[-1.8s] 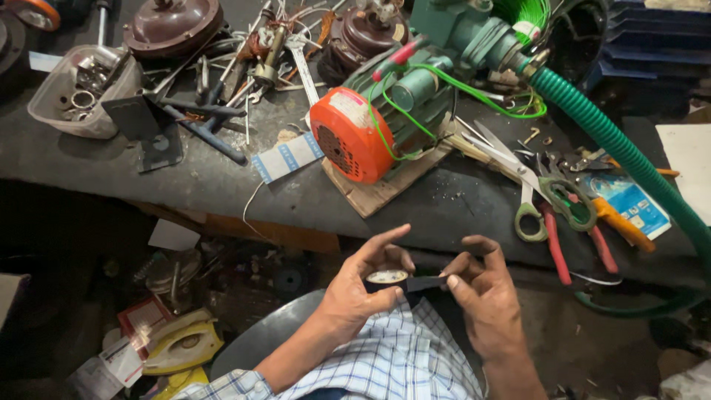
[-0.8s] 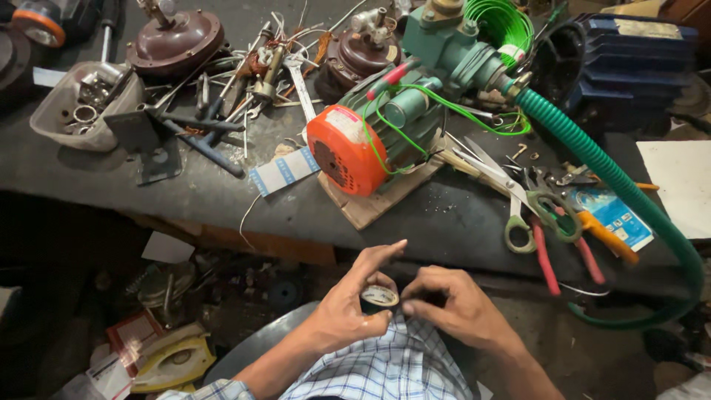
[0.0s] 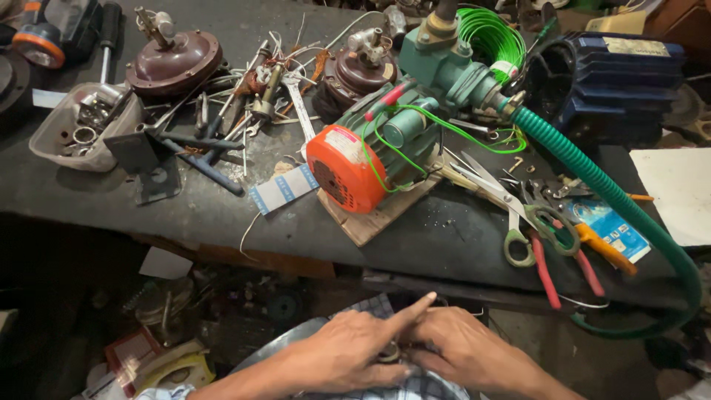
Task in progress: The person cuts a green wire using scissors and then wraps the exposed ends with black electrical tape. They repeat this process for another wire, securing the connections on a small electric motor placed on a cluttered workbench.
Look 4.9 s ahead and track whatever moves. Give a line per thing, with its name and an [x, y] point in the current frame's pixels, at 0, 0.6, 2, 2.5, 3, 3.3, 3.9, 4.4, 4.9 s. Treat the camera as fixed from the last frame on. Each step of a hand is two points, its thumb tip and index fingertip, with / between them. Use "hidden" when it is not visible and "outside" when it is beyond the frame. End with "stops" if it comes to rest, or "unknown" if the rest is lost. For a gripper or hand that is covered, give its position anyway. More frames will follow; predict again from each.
roll of black electrical tape: [388, 352] hidden [269, 207] stops
strip of black electrical tape: hidden hidden [408, 253] [439, 240] [424, 189] [421, 186] [418, 189] [416, 191] [422, 196]
left hand: [399, 376]/[420, 292] [286, 236]/[280, 180] [401, 259]/[392, 199] [403, 238]/[398, 196] [416, 205]/[411, 162] [413, 201]/[407, 152] [413, 188]/[393, 148] [417, 203]/[393, 167] [405, 200]/[378, 157]
right hand: [414, 360]/[409, 346] [548, 347]/[541, 324] [412, 260]/[416, 237] [445, 251]/[446, 240] [424, 191]/[437, 177] [419, 190]/[442, 166] [420, 191]/[441, 170] [417, 191]/[442, 173] [440, 186]/[451, 167]

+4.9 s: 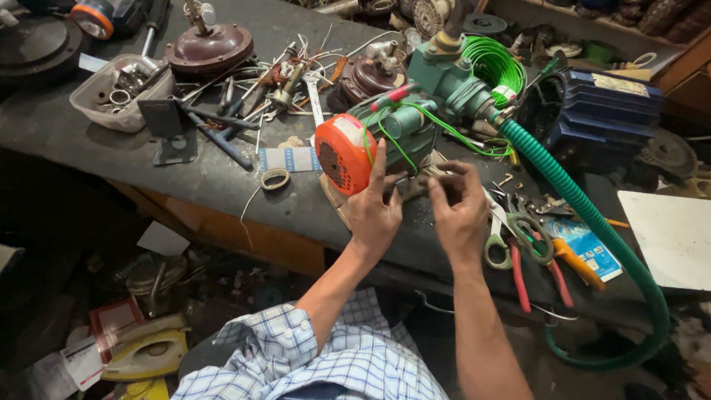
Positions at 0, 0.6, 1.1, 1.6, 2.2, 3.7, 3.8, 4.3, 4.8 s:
strip of black electrical tape: [413, 184] [402, 184] [405, 174] [409, 170] [415, 179] [416, 182] [416, 180] [413, 180] [405, 181]
left hand: [398, 188]/[378, 140] [401, 184]/[370, 142] [404, 197]/[367, 158] [406, 190]/[385, 150] [410, 186]/[389, 148] [410, 183]/[388, 147] [410, 183]/[385, 143] [409, 187]/[385, 150] [406, 185]/[391, 149]
right hand: [431, 179]/[443, 163] [409, 183]/[437, 133] [406, 172]/[427, 137] [409, 166]/[431, 136] [425, 179]/[442, 136] [421, 191]/[442, 150] [420, 190]/[442, 148] [416, 184]/[444, 132] [407, 182]/[447, 126]

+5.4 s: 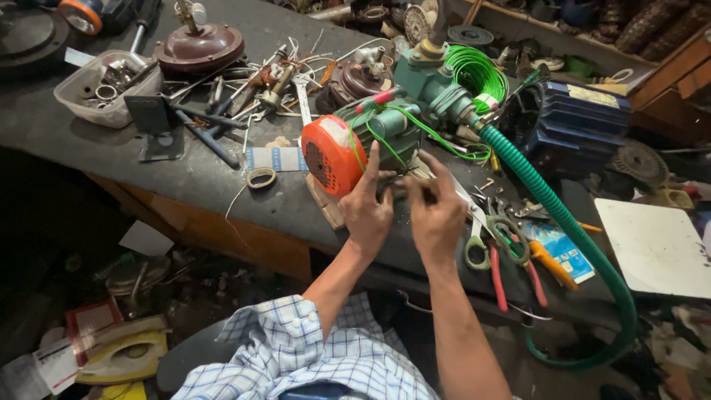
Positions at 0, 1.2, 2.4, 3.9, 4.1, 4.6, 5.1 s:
right hand: [406, 180]/[423, 152] [396, 169]/[417, 145] [405, 177]/[433, 142] [402, 179]/[427, 156] [402, 178]/[423, 161] [407, 186]/[433, 157] [404, 199]/[428, 158]

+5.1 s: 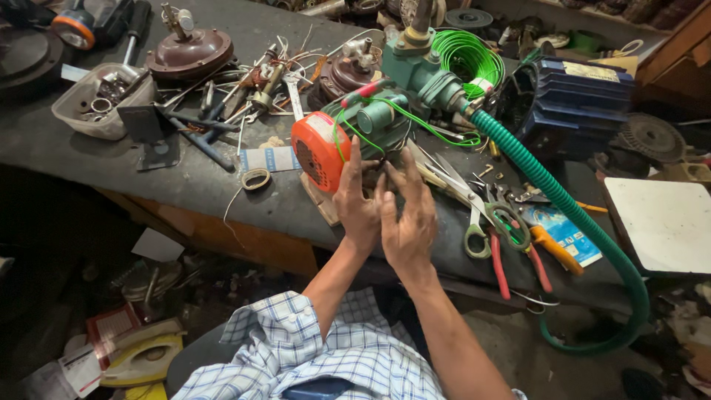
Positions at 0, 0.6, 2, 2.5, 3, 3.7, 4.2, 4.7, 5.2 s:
roll of black electrical tape: [256, 180] [256, 180] [256, 180] [256, 180] [260, 181] [259, 179] [259, 177] [288, 200] [319, 227]
strip of black electrical tape: [383, 160] [384, 162] [382, 153] [381, 152] [378, 149] [372, 151] stops
left hand: [385, 173]/[354, 138] [378, 169]/[351, 131] [307, 221]/[311, 194] [324, 174]/[318, 142] [269, 188]/[257, 162] [278, 188]/[260, 157] [266, 182]/[247, 152] [286, 212]/[267, 163] [317, 237]/[308, 182]
right hand: [385, 191]/[406, 149] [388, 169]/[385, 159] [376, 159]/[381, 155] [377, 161]/[383, 154] [381, 155]/[386, 147] [406, 150]/[397, 149] [407, 149]/[400, 147] [354, 210]/[349, 200] [329, 224]/[327, 213]

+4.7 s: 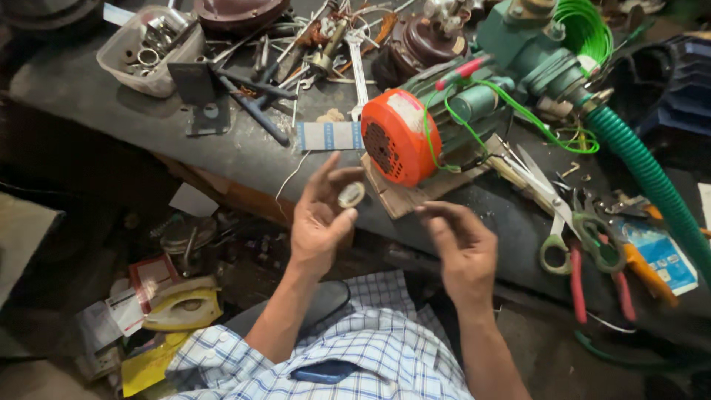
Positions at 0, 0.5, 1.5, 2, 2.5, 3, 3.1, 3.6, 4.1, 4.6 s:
roll of black electrical tape: [351, 196] [388, 233] [393, 236] [395, 237] [393, 236] [393, 238] stops
left hand: [356, 215]/[337, 156] [394, 252]/[385, 185] [401, 261]/[394, 180] [404, 262]/[397, 180] [401, 259]/[392, 178] [400, 262]/[394, 179] stops
right hand: [434, 221]/[428, 208] [407, 237]/[405, 223] [412, 247]/[413, 231] [413, 246]/[414, 231] [418, 241]/[416, 230] [413, 248]/[414, 237] [412, 252]/[413, 237] [409, 247]/[410, 236] [410, 248]/[410, 234] [407, 252]/[415, 244]

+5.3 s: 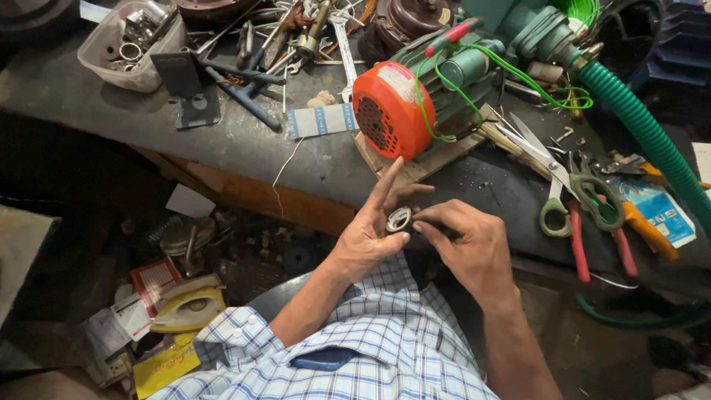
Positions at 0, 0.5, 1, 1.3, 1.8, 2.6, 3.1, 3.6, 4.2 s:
roll of black electrical tape: [399, 220] [398, 224] [398, 223] [397, 222] [398, 221] [401, 224] [398, 227] [393, 234] [397, 236]
left hand: [406, 242]/[401, 158] [408, 247]/[401, 161] [409, 244]/[402, 160] [404, 245]/[400, 160] [406, 244]/[398, 158] [409, 247]/[404, 160] [402, 250]/[403, 165] [411, 250]/[410, 176] [415, 244]/[417, 188]
right hand: [419, 225]/[420, 213] [418, 222]/[420, 212] [415, 228]/[417, 213] [415, 224]/[416, 212] [415, 228]/[417, 215] [421, 229]/[423, 218] [429, 228]/[420, 222] [417, 237]/[415, 231] [426, 239]/[425, 233]

